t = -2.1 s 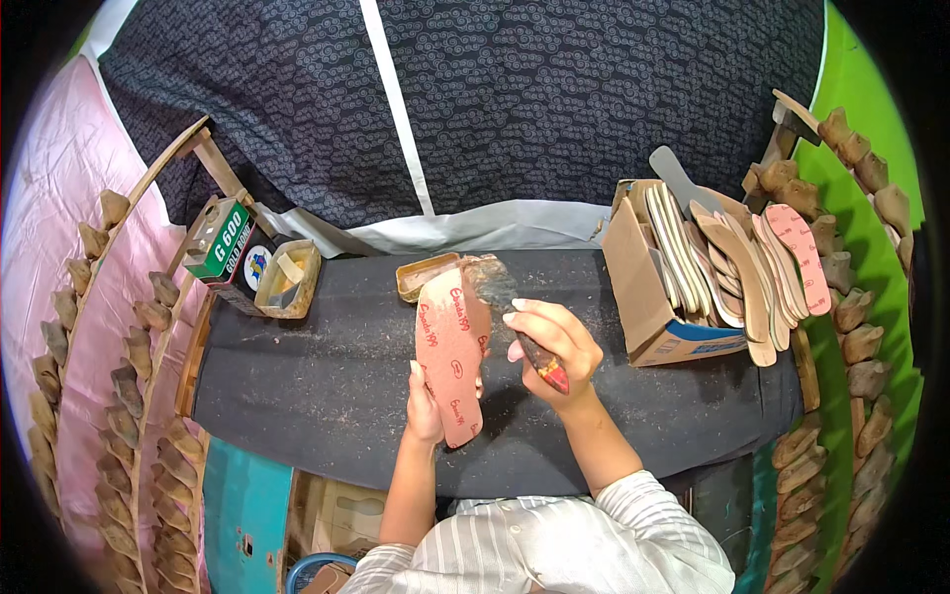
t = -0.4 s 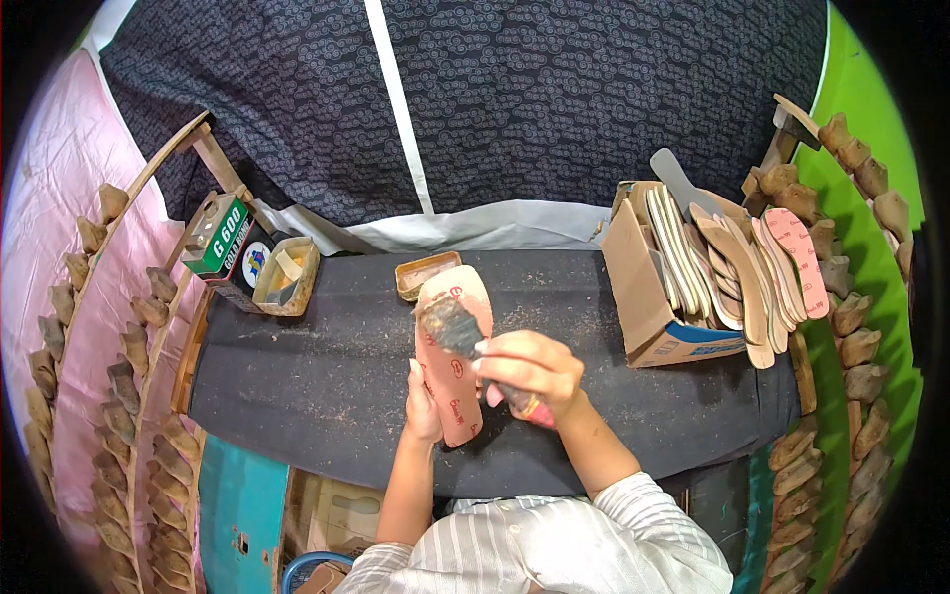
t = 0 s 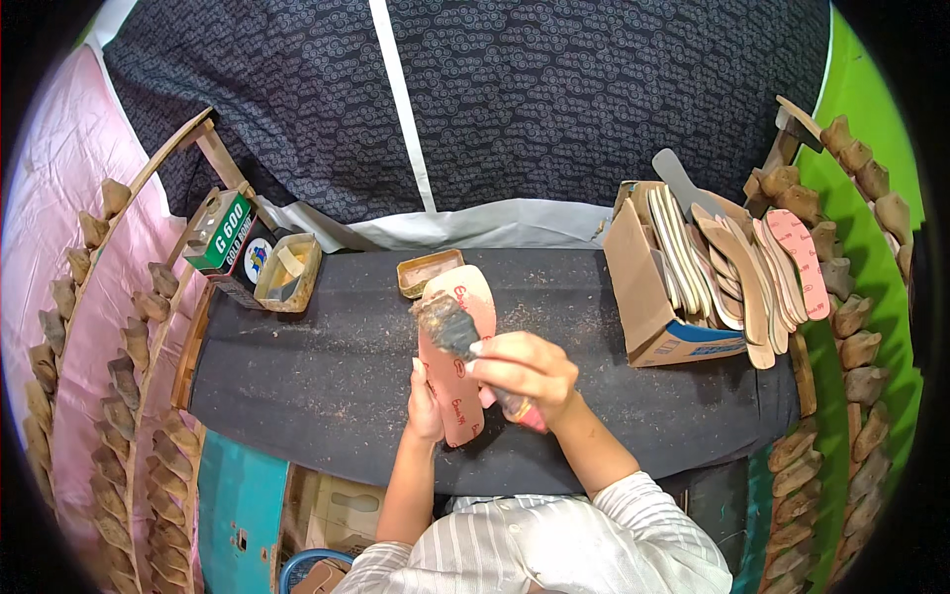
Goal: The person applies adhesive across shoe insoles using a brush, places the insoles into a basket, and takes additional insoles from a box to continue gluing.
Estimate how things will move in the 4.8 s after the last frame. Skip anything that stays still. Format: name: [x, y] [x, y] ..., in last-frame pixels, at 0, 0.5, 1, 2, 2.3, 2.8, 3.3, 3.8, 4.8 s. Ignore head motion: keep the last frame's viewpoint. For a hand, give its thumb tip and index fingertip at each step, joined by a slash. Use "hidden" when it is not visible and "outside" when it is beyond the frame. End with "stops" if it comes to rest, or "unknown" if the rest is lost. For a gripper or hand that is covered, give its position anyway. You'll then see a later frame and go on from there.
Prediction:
glue brush with red handle: [482, 362] [507, 330] [491, 340] [489, 349] [491, 356] [496, 362] [508, 351] [508, 347] [500, 342]
right hand: [475, 388]/[474, 368] [493, 345]/[499, 325] [478, 359]/[483, 340] [476, 364]/[481, 344] [479, 368]/[478, 349] [480, 378]/[489, 357] [497, 358]/[499, 343] [499, 353]/[499, 337] [494, 351]/[491, 331]

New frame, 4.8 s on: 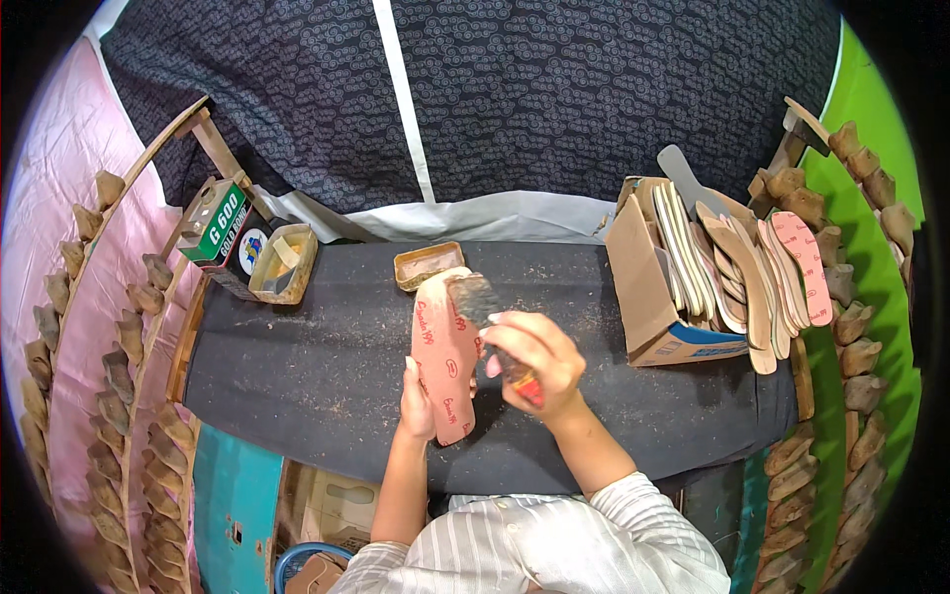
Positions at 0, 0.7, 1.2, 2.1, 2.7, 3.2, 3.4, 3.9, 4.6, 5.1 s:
glue brush with red handle: [499, 342] [499, 345] [502, 332] [480, 366] [497, 340] [507, 339] [514, 337] [507, 344] [504, 342] [507, 325]
right hand: [493, 351]/[490, 330] [494, 353]/[488, 332] [501, 342]/[497, 325] [473, 376]/[471, 361] [489, 351]/[490, 335] [508, 353]/[499, 333] [512, 350]/[505, 328] [496, 351]/[495, 339] [501, 350]/[497, 335] [516, 340]/[501, 315]

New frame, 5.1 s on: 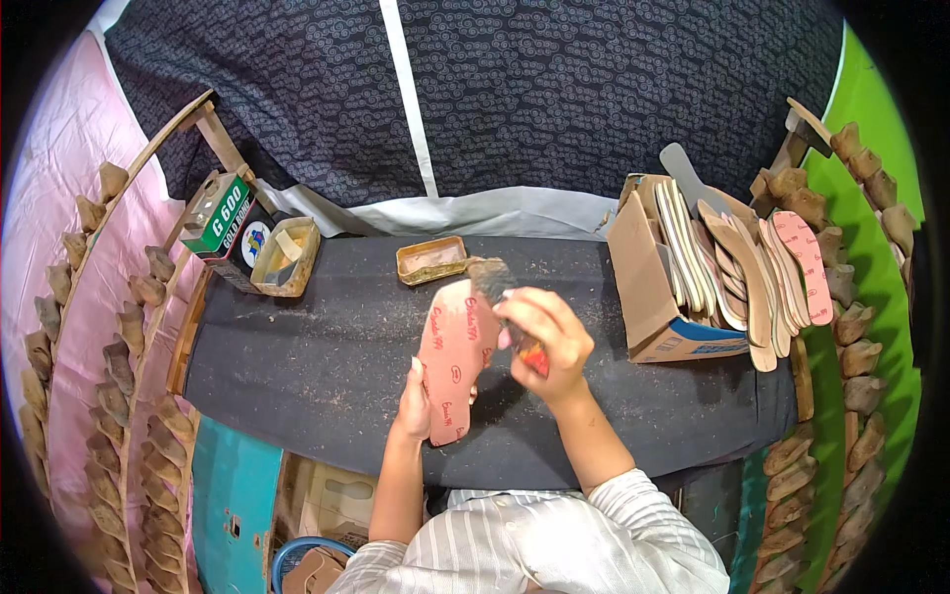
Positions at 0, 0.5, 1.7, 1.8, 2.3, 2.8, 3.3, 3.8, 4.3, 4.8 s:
pink insole with sparse red lettering: [454, 361] [446, 358] [385, 324] [381, 324] [372, 329] [374, 338] [378, 338] [381, 338] [389, 343] [466, 361]
glue brush with red handle: [509, 316] [535, 289] [450, 385] [452, 392] [471, 434] [486, 412] [489, 402] [490, 404] [484, 406] [493, 333]
left hand: [408, 355]/[465, 353] [398, 352]/[462, 342] [346, 336]/[382, 300] [346, 335]/[381, 298] [336, 342]/[368, 298] [341, 345]/[369, 306] [348, 338]/[377, 304] [351, 338]/[379, 304] [360, 344]/[391, 312] [420, 359]/[476, 355]
right hand: [518, 332]/[503, 305] [540, 304]/[534, 280] [451, 403]/[441, 384] [452, 407]/[442, 389] [476, 450]/[466, 433] [488, 424]/[478, 410] [487, 412]/[480, 402] [487, 413]/[481, 406] [483, 415]/[475, 405] [480, 339]/[485, 322]

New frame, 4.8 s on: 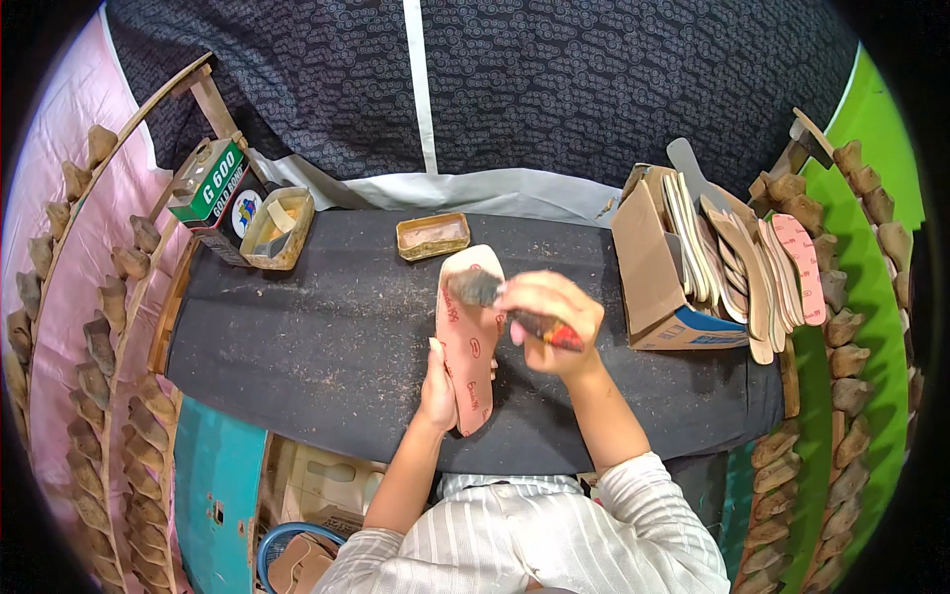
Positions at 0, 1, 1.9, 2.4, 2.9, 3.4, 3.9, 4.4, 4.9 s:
pink insole with sparse red lettering: [469, 342] [450, 343] [404, 334] [366, 356] [353, 369] [362, 361] [331, 382] [248, 525] outside
glue brush with red handle: [517, 310] [535, 277] [487, 334] [434, 236] [440, 238] [432, 238] stops
left hand: [421, 338]/[478, 335] [407, 337]/[470, 331] [363, 333]/[424, 316] [328, 360]/[385, 327] [321, 368]/[378, 333] [334, 363]/[374, 325] [338, 382]/[338, 354] [291, 507]/[278, 490] outside
right hand: [499, 317]/[503, 299] [534, 292]/[529, 267] [486, 334]/[480, 324] [447, 237]/[437, 228] [454, 242]/[440, 229] [441, 349]/[440, 321] [410, 403]/[408, 375] [340, 505]/[331, 483] [339, 590]/[326, 574]

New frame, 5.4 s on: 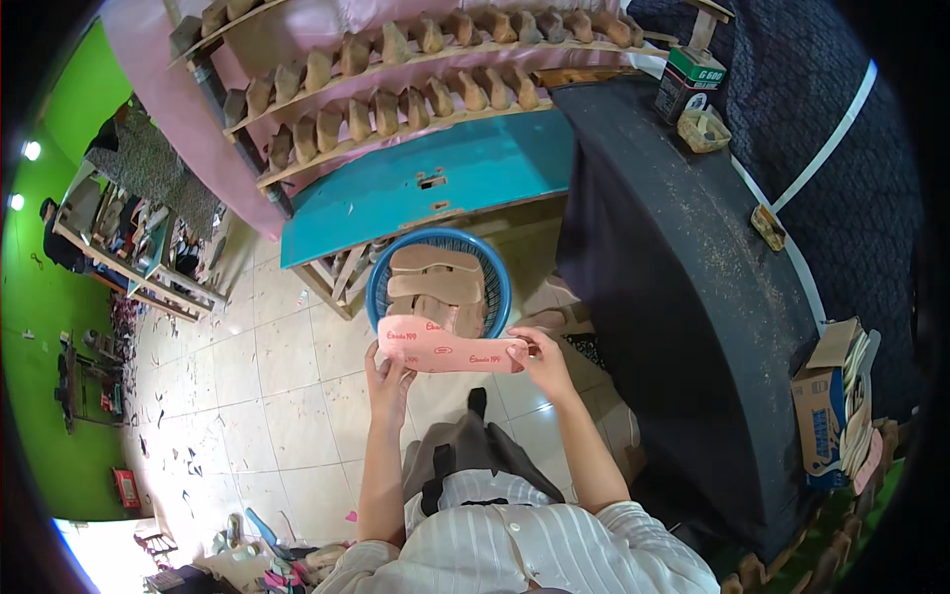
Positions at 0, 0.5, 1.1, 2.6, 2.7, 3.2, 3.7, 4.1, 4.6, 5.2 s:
pink insole with sparse red lettering: [447, 349] [434, 355] [444, 344] [436, 329] [433, 323] stops
pink insole with dense red lettering: [870, 459] [870, 459] [870, 459] [870, 459] [870, 459] [870, 459] [870, 459] [870, 459] [866, 472] [792, 362]
left hand: [402, 352]/[385, 338] [398, 361]/[377, 344] [407, 339]/[391, 319] [429, 322]/[424, 305] [455, 322]/[452, 306] [650, 402]/[650, 395] [742, 451]/[745, 444] [801, 444]/[806, 438] [805, 427]/[808, 422] [787, 359]/[790, 351]
right hand: [510, 348]/[511, 332] [476, 342]/[484, 334] [476, 336]/[486, 325] [490, 326]/[502, 322] [511, 330]/[524, 328] [677, 434]/[685, 434] [778, 487]/[783, 489] [845, 486]/[850, 499] [855, 488]/[855, 491] [785, 425]/[787, 416]

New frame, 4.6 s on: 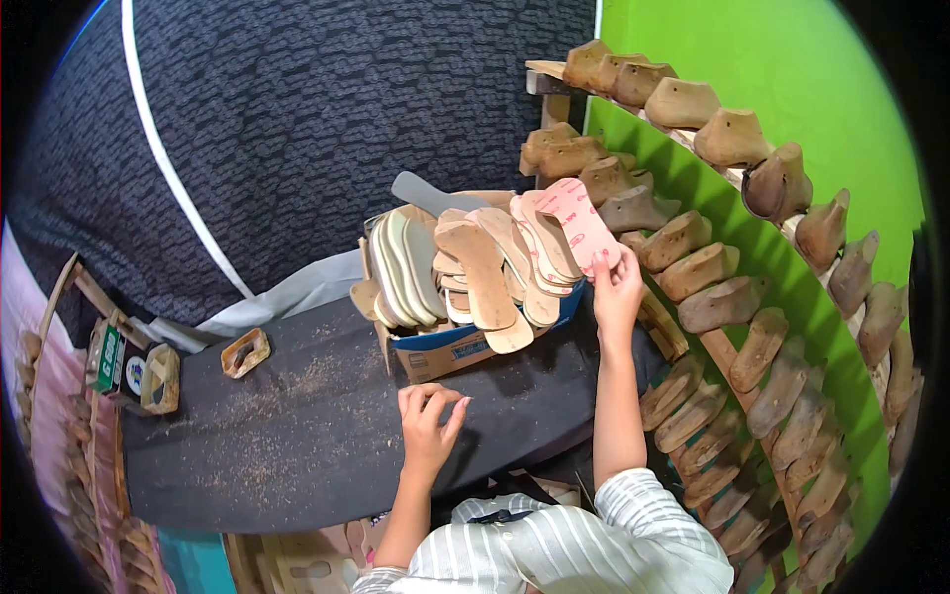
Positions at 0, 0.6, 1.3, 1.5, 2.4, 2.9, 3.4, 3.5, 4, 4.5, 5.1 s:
glue brush with red handle: [245, 355] [245, 355] [245, 355] [245, 355] [242, 355] [241, 349] [196, 375] [186, 397] [191, 411] stops
pink insole with dense red lettering: [582, 226] [352, 466] [225, 452] [218, 442] [219, 431] [221, 432] [225, 430] [229, 429] [234, 428] stops
left hand: [463, 403]/[455, 401] [337, 504]/[345, 448] [204, 467]/[240, 441] [197, 451]/[232, 434] [203, 441]/[237, 427] [203, 443]/[237, 429] [208, 442]/[246, 430] [212, 441]/[252, 431] [214, 444]/[252, 425] stops
right hand: [598, 254]/[604, 245] [437, 482]/[432, 459] [282, 418]/[276, 393] [260, 381]/[255, 355] [245, 352]/[241, 347] [245, 349]/[236, 345] [208, 383]/[196, 372] [199, 407]/[187, 395] [209, 422]/[190, 408] [205, 432]/[188, 415] [204, 429]/[189, 415]

